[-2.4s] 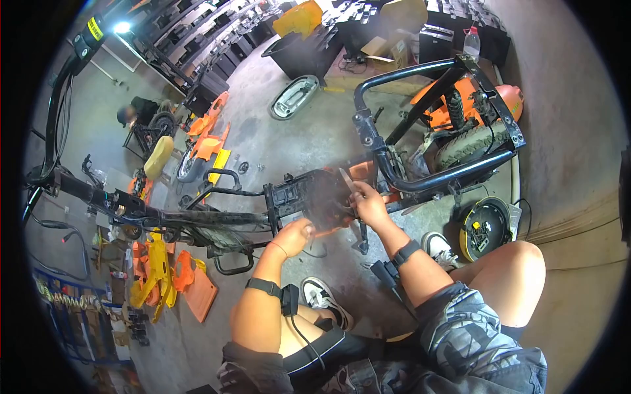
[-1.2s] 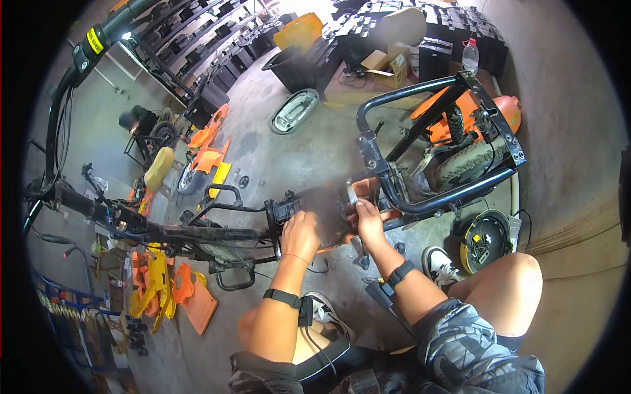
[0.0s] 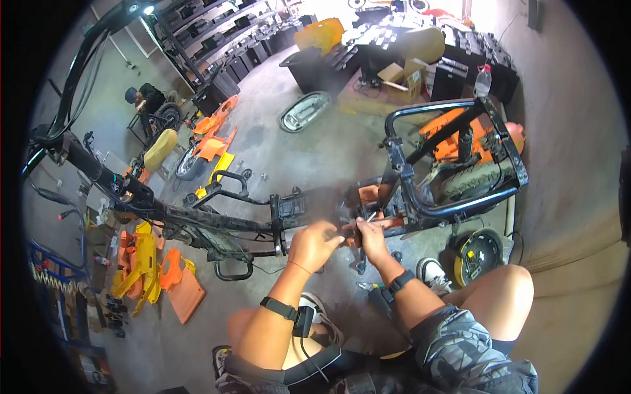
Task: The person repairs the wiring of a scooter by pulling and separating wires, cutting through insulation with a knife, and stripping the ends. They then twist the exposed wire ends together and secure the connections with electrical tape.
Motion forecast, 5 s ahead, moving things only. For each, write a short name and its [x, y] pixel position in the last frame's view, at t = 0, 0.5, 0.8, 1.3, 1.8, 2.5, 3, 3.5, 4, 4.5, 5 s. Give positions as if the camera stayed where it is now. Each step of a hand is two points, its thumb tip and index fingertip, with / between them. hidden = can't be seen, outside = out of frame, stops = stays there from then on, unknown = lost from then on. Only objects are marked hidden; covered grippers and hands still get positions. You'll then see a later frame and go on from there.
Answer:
knife with black handle: [359, 230] [368, 239] [368, 243] [363, 238] [354, 233] [358, 234] [360, 232] [364, 234] [368, 236] [372, 238] [356, 219]
black scooter wire bundle: [341, 232] [358, 228] [361, 223] [347, 227] [342, 229] [350, 218] [355, 215] [339, 211] [337, 217] [346, 225] [322, 234]
left hand: [341, 239]/[332, 229] [355, 234]/[349, 225] [362, 230]/[354, 220] [343, 214]/[333, 207] [341, 217]/[338, 209] [351, 219]/[344, 214] [354, 215]/[350, 207] [371, 224]/[374, 214] [380, 240]/[390, 226] [338, 215]/[334, 209] [310, 239]/[306, 234]
right hand: [359, 217]/[346, 225] [370, 224]/[358, 239] [370, 225]/[358, 238] [364, 217]/[351, 222] [354, 217]/[343, 218] [356, 219]/[352, 229] [356, 217]/[356, 229] [364, 223]/[363, 232] [368, 225]/[365, 232] [369, 216]/[357, 219] [350, 226]/[355, 221]

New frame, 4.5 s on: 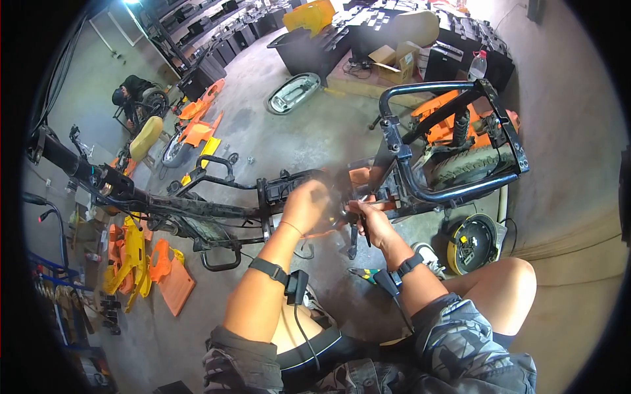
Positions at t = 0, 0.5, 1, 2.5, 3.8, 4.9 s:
knife with black handle: [364, 223] [347, 203] [325, 208] [348, 211] [349, 224] [352, 253]
black scooter wire bundle: [337, 210] [312, 219] [315, 217] [338, 213] [340, 208] [323, 202]
left hand: [329, 199]/[324, 193] [299, 225]/[295, 220] [311, 221]/[313, 223] [340, 224]/[347, 216] [340, 210]/[341, 220] [315, 202]/[309, 208]
right hand: [360, 200]/[348, 203] [341, 210]/[346, 205] [323, 219]/[332, 200] [352, 200]/[336, 204] [357, 206]/[343, 212] [353, 254]/[351, 256]

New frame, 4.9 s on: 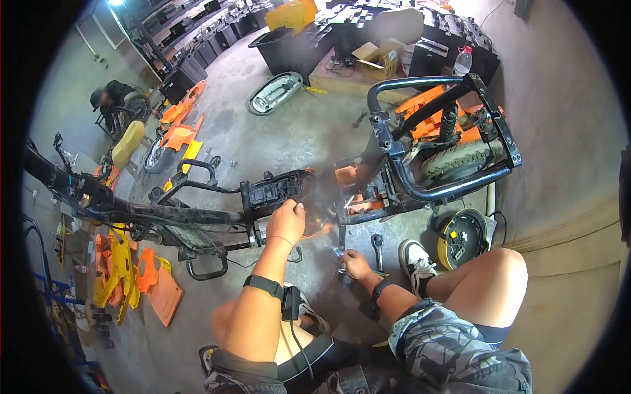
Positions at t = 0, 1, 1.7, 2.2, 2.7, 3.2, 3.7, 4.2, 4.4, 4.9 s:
knife with black handle: [341, 254] [351, 243] [327, 229] [340, 230] [331, 229] [332, 231] [334, 232] [335, 227] [338, 226] [331, 227]
black scooter wire bundle: [310, 204] hidden [308, 219] stops
right hand: [342, 255]/[340, 257] [349, 249]/[353, 242] [330, 238]/[331, 233] [337, 234]/[338, 234] [333, 235]/[333, 234] [327, 235]/[325, 237] [332, 232]/[329, 236] [339, 236]/[339, 236] stops

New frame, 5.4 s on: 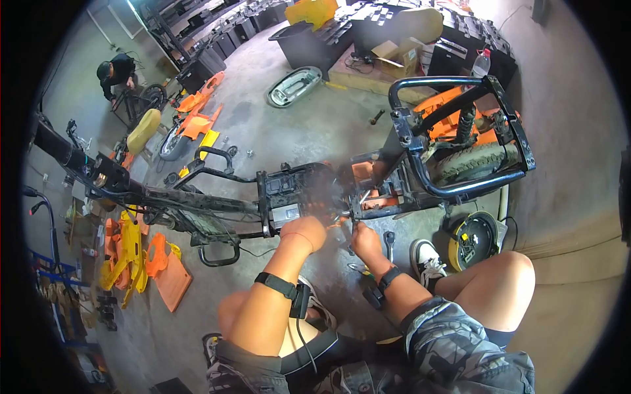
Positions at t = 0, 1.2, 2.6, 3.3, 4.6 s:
knife with black handle: [354, 223] [332, 246] [325, 215] [326, 212] [318, 198]
black scooter wire bundle: [326, 211] [322, 211] [322, 192] stops
left hand: [316, 230]/[313, 234] [307, 216]/[300, 215] [299, 218]/[298, 217] [298, 215]/[298, 215] [290, 198]/[293, 192]
right hand: [355, 229]/[356, 230] [335, 248]/[333, 242] [323, 224]/[323, 219] [322, 219]/[324, 212] [321, 210]/[324, 193]

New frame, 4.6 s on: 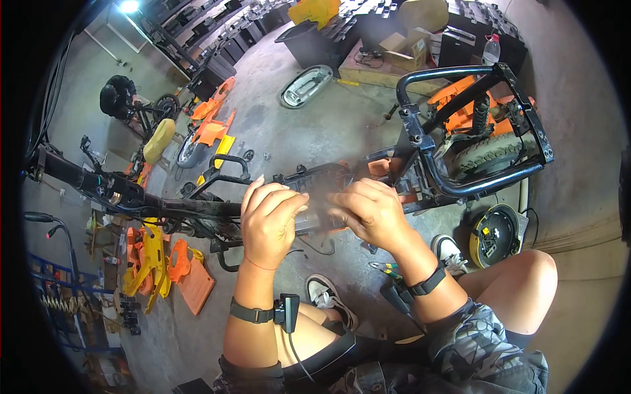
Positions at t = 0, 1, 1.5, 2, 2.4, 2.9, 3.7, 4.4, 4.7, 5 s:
knife with black handle: [329, 204] [334, 205] [307, 208] [349, 246] [362, 247] [381, 250] [380, 264] [435, 196] [388, 263] [391, 223]
left hand: [301, 205]/[304, 199] [295, 207]/[301, 208] [283, 208]/[286, 208] [305, 233]/[319, 233] [331, 242]/[336, 240] [357, 258]/[356, 254] [369, 275]/[363, 282] [347, 267]/[348, 272] [348, 241]/[355, 252] [379, 235]/[381, 242]
right hand: [333, 215]/[335, 199] [337, 212]/[341, 202] [321, 217]/[336, 211] [380, 260]/[375, 241] [387, 260]/[381, 246] [397, 257]/[394, 246] [395, 268]/[391, 258] [431, 211]/[430, 220] [396, 266]/[399, 273] [399, 231]/[395, 232]

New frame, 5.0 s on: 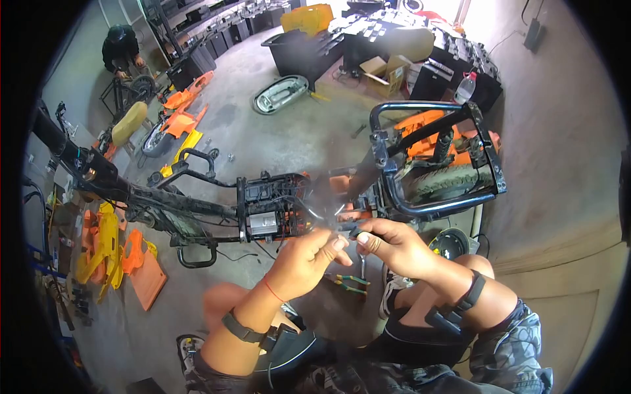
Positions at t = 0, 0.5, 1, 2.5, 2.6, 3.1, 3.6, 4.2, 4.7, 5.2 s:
knife with black handle: [352, 232] [347, 234] [337, 223] [327, 234] [326, 237] [326, 242] [330, 246] [338, 239] [338, 241] [336, 245]
left hand: [341, 242]/[341, 249] [342, 245]/[337, 243] [328, 237]/[324, 236] [322, 247]/[312, 258] [322, 250]/[309, 261] [322, 255]/[317, 265] [329, 256]/[320, 267] [325, 248]/[326, 261] [324, 250]/[325, 261] [322, 253]/[322, 264]
right hand: [359, 240]/[354, 241] [354, 242]/[344, 229] [339, 235]/[333, 216] [336, 241]/[329, 224] [337, 244]/[329, 229] [341, 244]/[331, 235] [347, 249]/[332, 237] [350, 247]/[343, 231] [347, 248]/[341, 233] [344, 252]/[339, 239]

